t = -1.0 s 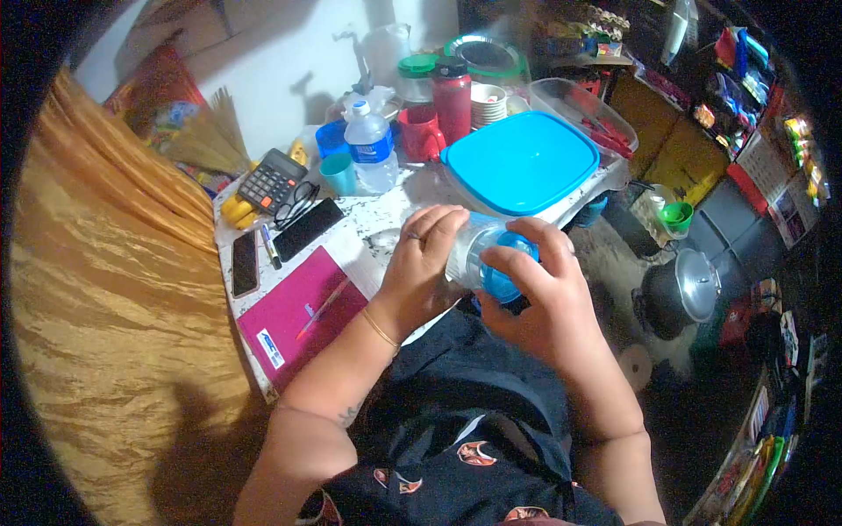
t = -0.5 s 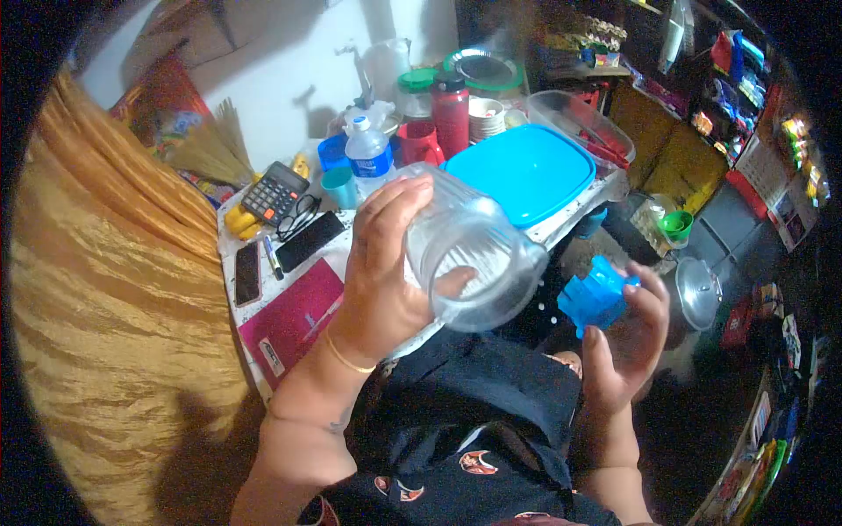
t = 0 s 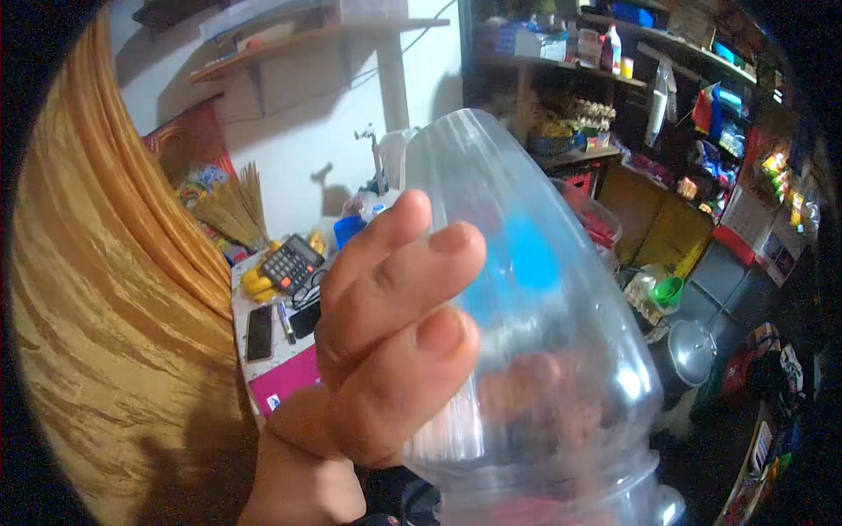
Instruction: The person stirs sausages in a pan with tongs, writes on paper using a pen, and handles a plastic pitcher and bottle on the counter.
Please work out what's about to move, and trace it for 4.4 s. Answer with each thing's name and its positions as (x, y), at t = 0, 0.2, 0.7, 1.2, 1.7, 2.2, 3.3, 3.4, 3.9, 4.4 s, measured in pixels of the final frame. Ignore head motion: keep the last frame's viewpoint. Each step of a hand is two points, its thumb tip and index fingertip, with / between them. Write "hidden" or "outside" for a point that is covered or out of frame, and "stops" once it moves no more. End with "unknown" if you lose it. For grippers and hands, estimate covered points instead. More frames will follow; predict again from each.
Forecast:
clear plastic pitcher: (526, 329) (534, 304) (521, 361) (482, 343) (470, 344) (456, 358) (436, 290) stops
blue pitcher lid: hidden hidden hidden (544, 351) (530, 353) (519, 368) (436, 245) stops
left hand: (505, 349)/(432, 254) (519, 353)/(430, 255) (528, 365)/(496, 253) (489, 360)/(498, 303) (474, 352)/(487, 314) (470, 367)/(487, 330) (410, 254)/(368, 235) (402, 239)/(360, 216) (391, 245)/(349, 215) (390, 212)/(375, 202)
right hand: (536, 393)/(558, 364) (534, 393)/(558, 361) (564, 391)/(589, 352) (537, 373)/(547, 332) (525, 381)/(524, 338) (518, 405)/(512, 357) (472, 405)/(477, 371) (465, 397)/(464, 367) (436, 355)/(436, 330) (435, 353)/(440, 333)

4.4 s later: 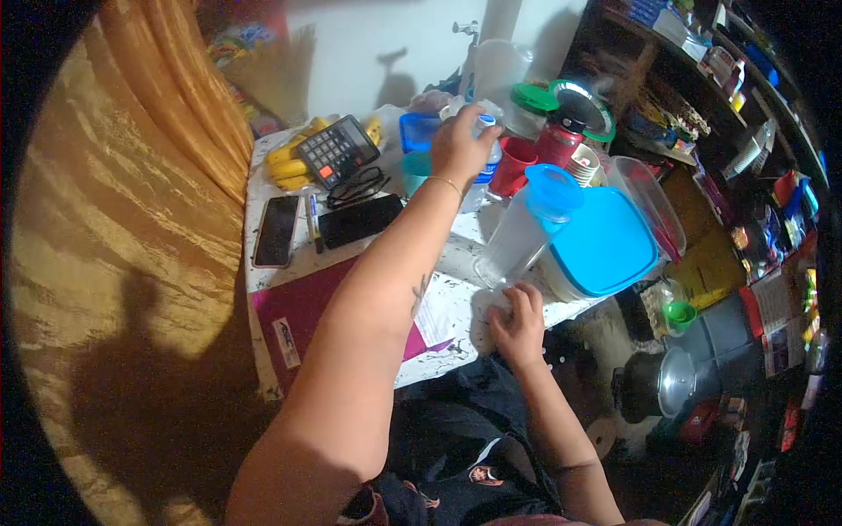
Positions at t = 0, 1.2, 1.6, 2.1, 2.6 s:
clear plastic pitcher: (524, 234) (496, 168) (492, 160) stops
water bottle with blue label: (479, 160) (251, 129) (241, 119) (262, 114) (265, 107)
left hand: (498, 131)/(481, 111) (269, 108)/(224, 95) (254, 97)/(225, 93) (272, 93)/(242, 85) (324, 116)/(300, 109)
right hand: (496, 313)/(508, 293) (471, 244)/(481, 224) (463, 236)/(475, 215) stops

